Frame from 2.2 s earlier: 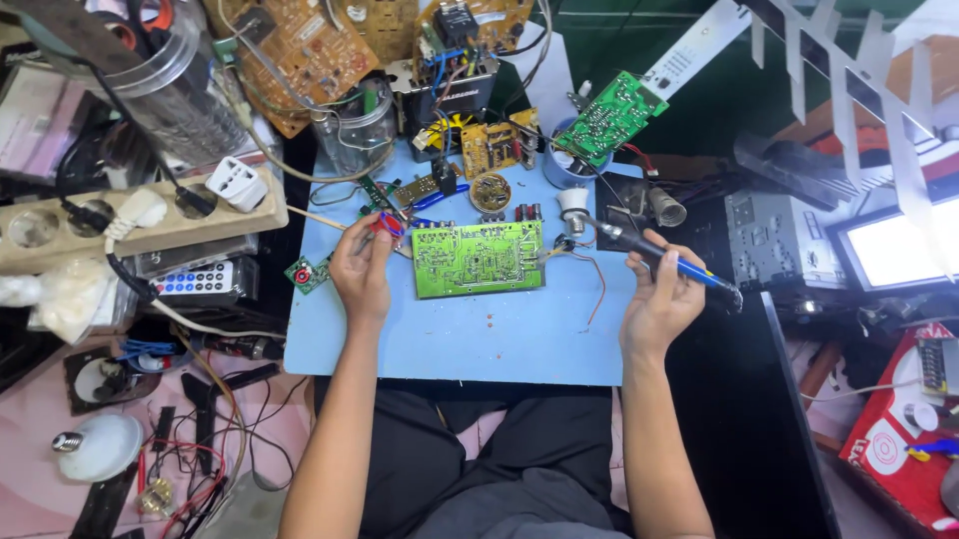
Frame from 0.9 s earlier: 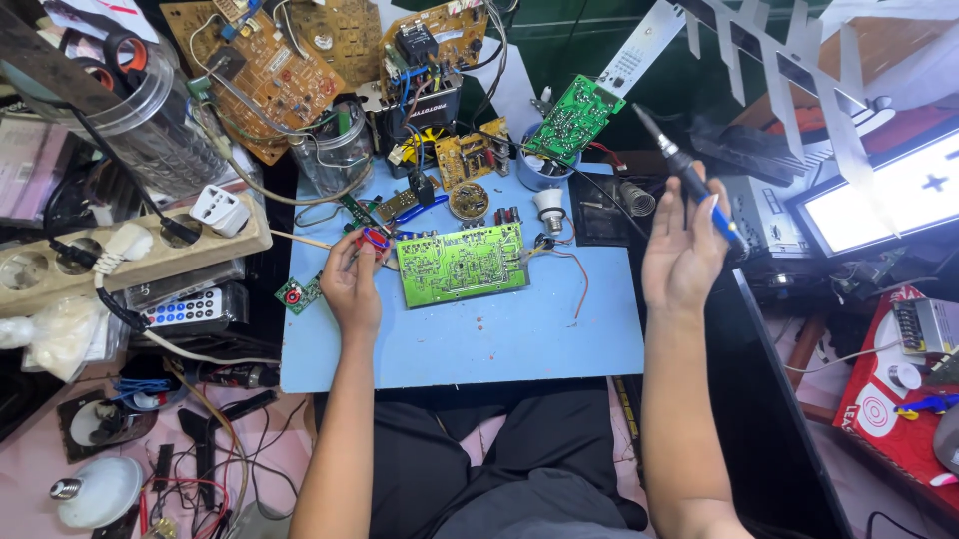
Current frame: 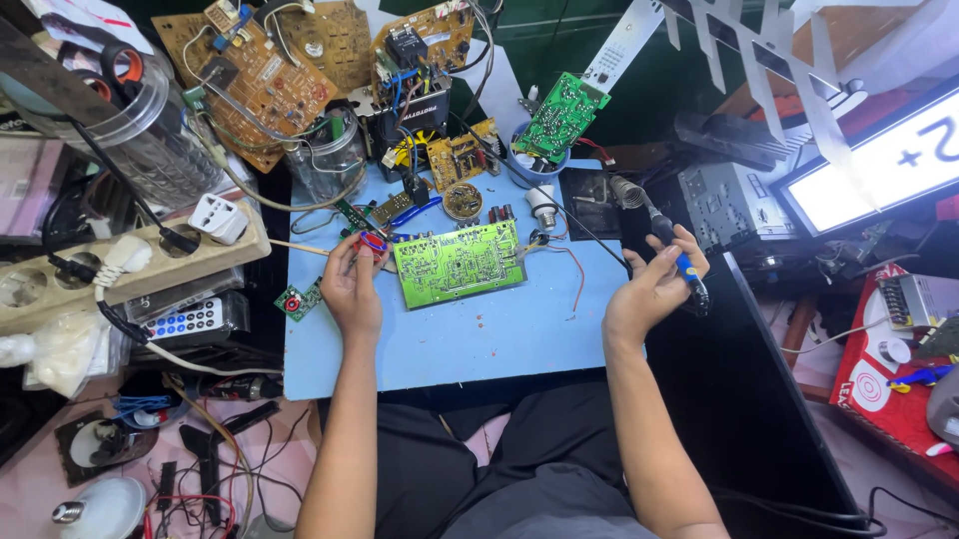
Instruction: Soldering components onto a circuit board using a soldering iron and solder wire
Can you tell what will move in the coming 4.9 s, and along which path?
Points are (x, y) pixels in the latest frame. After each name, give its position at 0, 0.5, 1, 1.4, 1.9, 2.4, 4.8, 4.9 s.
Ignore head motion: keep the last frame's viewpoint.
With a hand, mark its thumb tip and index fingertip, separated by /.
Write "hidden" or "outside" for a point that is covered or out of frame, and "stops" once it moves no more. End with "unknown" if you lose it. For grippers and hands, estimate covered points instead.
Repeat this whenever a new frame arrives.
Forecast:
blue and black soldering iron: (670, 246) (662, 237) (657, 199) (648, 192) (642, 194) stops
right hand: (677, 250)/(677, 247) (664, 234)/(663, 230) (659, 195)/(660, 180) (646, 193)/(667, 179) (641, 188)/(664, 173) (638, 186)/(660, 171) unknown

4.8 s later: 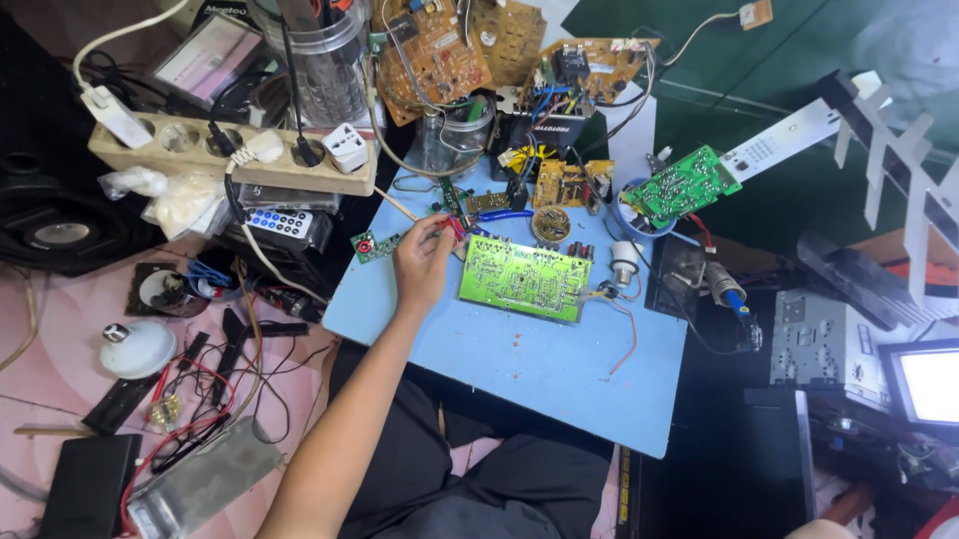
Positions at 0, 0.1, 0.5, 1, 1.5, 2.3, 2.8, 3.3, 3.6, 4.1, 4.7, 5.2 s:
red solder wire spool: (454, 228) (451, 225) (467, 225) (510, 258) (492, 256) (475, 271) (502, 290) (488, 287) (444, 254) (402, 251) stops
left hand: (453, 230)/(449, 218) (452, 230)/(447, 216) (464, 240)/(461, 218) (509, 275)/(503, 250) (495, 277)/(502, 269) (483, 275)/(491, 261) (506, 295)/(515, 282) (493, 290)/(502, 279) (452, 258)/(451, 243) (402, 247)/(397, 235) stops

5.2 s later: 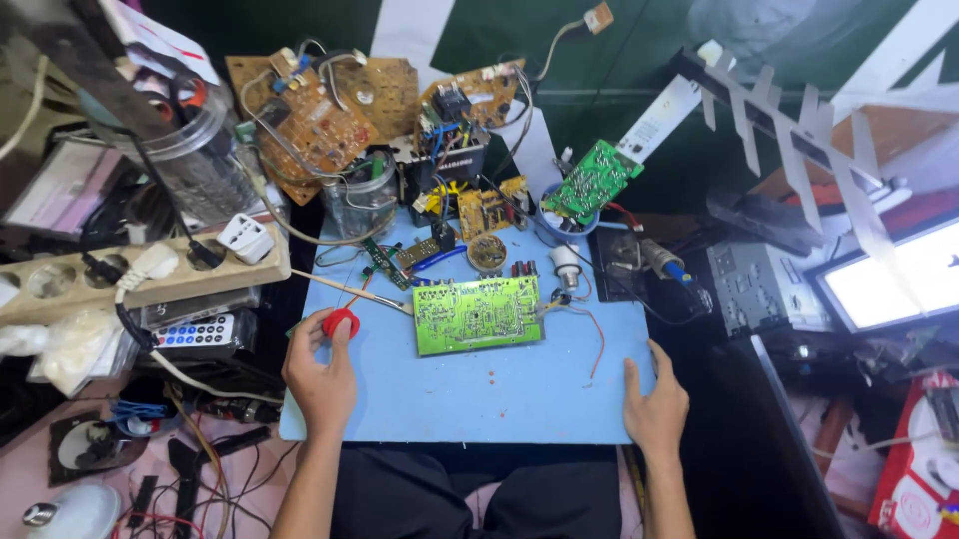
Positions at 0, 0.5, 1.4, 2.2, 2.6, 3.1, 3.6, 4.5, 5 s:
brown circuit board with black transformer and wires: (470, 99) (470, 99) (470, 99) (466, 133) (454, 109) (455, 95) (455, 96) (466, 102) (467, 108)
right hand: (631, 363)/(651, 344) (628, 365)/(650, 346) (636, 366)/(656, 349) (510, 162)/(462, 104) (453, 126)/(434, 64) (450, 91)/(435, 56) (460, 87)/(417, 37) (480, 115)/(429, 74) (472, 119)/(431, 81)

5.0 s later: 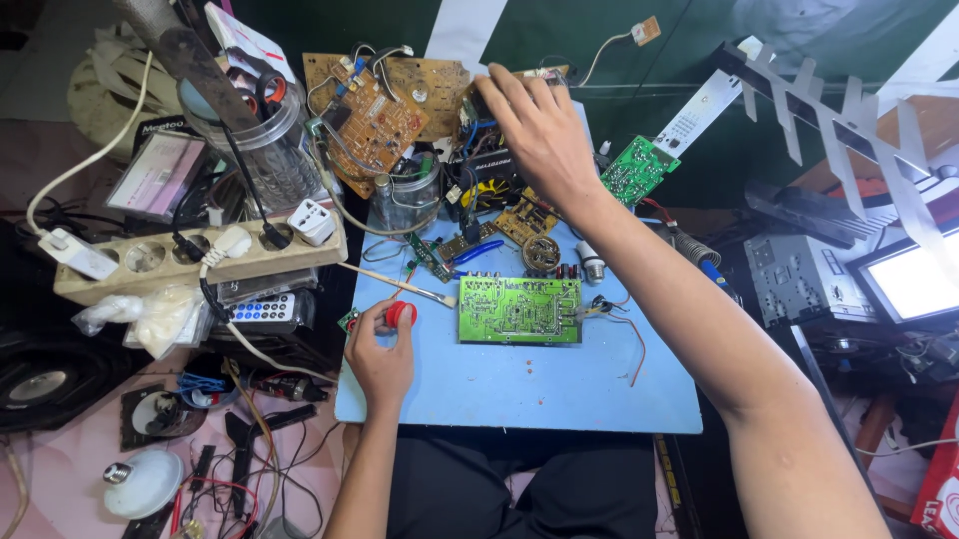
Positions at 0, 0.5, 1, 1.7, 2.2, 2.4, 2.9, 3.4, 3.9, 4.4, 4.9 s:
brown circuit board with black transformer and wires: (514, 99) (510, 89) (510, 96) (518, 110) (505, 92) (498, 88) (506, 98) (511, 102) (505, 84) (484, 81) (499, 87)
right hand: (522, 107)/(486, 73) (521, 107)/(486, 66) (538, 113)/(491, 73) (531, 107)/(495, 80) (522, 72)/(529, 64) (512, 80)/(519, 55) (512, 84)/(533, 71) (525, 83)/(526, 86) (524, 60)/(521, 55) (497, 50)/(509, 44) (540, 66)/(521, 45)

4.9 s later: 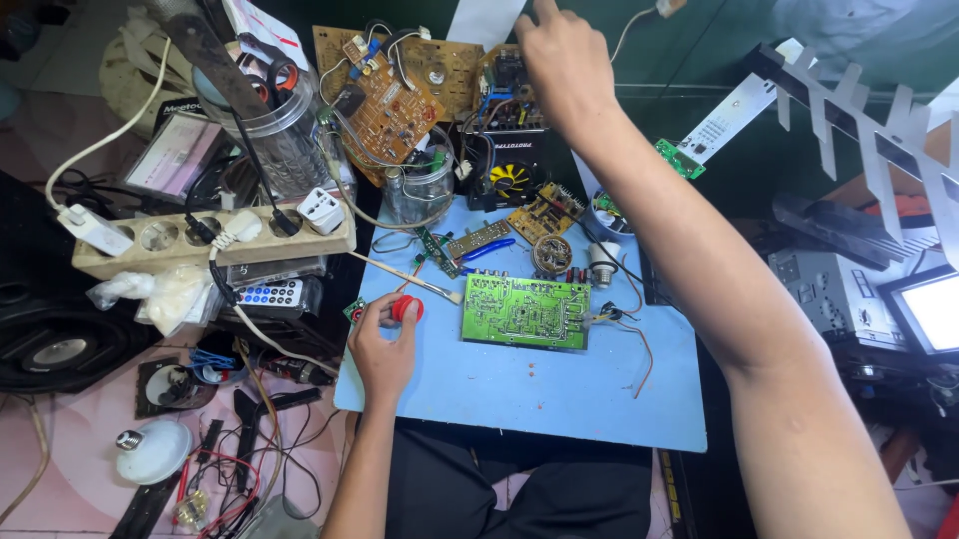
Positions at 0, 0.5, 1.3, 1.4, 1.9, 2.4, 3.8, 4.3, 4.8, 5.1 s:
red solder wire spool: (406, 308) (407, 309) (408, 308) (408, 307) (410, 313) (407, 305) (527, 313) (521, 317) (534, 317) (516, 307)
brown circuit board with black transformer and wires: (517, 82) (524, 84) (531, 87) stops
left hand: (411, 305)/(403, 297) (411, 305)/(403, 296) (412, 302)/(405, 297) (412, 303)/(405, 298) (417, 308)/(403, 300) (408, 300)/(399, 291) (526, 331)/(528, 307) (519, 328)/(528, 302) (534, 328)/(538, 307) (515, 315)/(506, 292)
right hand: (560, 62)/(541, 39) (580, 90)/(545, 32) (558, 135)/(539, 101) (559, 135)/(542, 100) (561, 138)/(542, 92) (562, 202)/(566, 168) (544, 312)/(540, 313) (594, 297)/(585, 298) (565, 309)/(567, 297) (607, 323)/(603, 305)

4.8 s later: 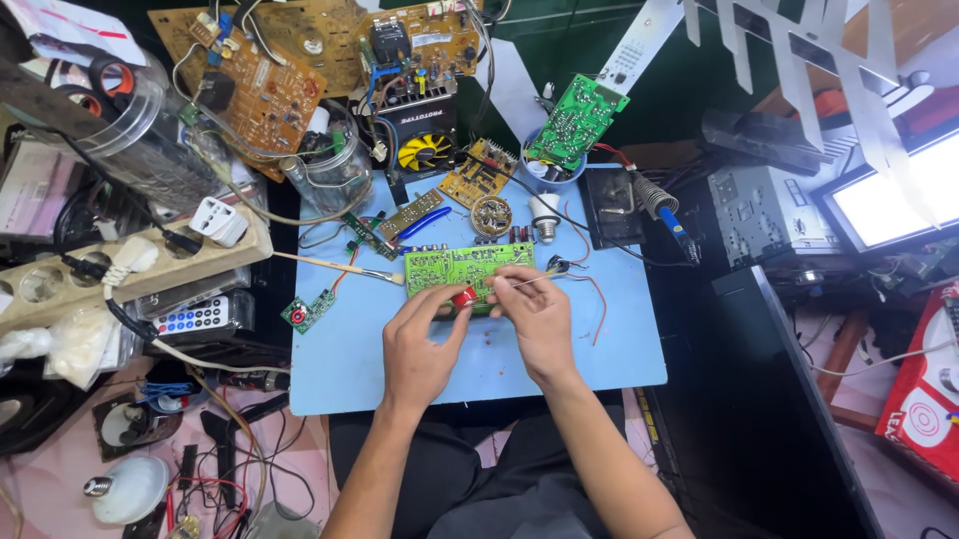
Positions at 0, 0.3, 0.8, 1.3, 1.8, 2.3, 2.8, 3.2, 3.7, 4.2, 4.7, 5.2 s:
red solder wire spool: (465, 296) (445, 289) (373, 286) stops
left hand: (468, 307)/(466, 285) (445, 297)/(433, 275) (366, 290)/(356, 279) (370, 291)/(361, 280) (370, 291)/(362, 281) stops
right hand: (501, 279)/(503, 264) (548, 283)/(543, 264) (688, 259)/(723, 240) (678, 238)/(692, 214) (721, 253)/(706, 232) (567, 132)/(618, 128) (555, 131)/(593, 113) (552, 135)/(587, 103) (611, 172)/(645, 139) (627, 208)/(645, 192) (606, 117)/(613, 93) (597, 84)/(609, 89)

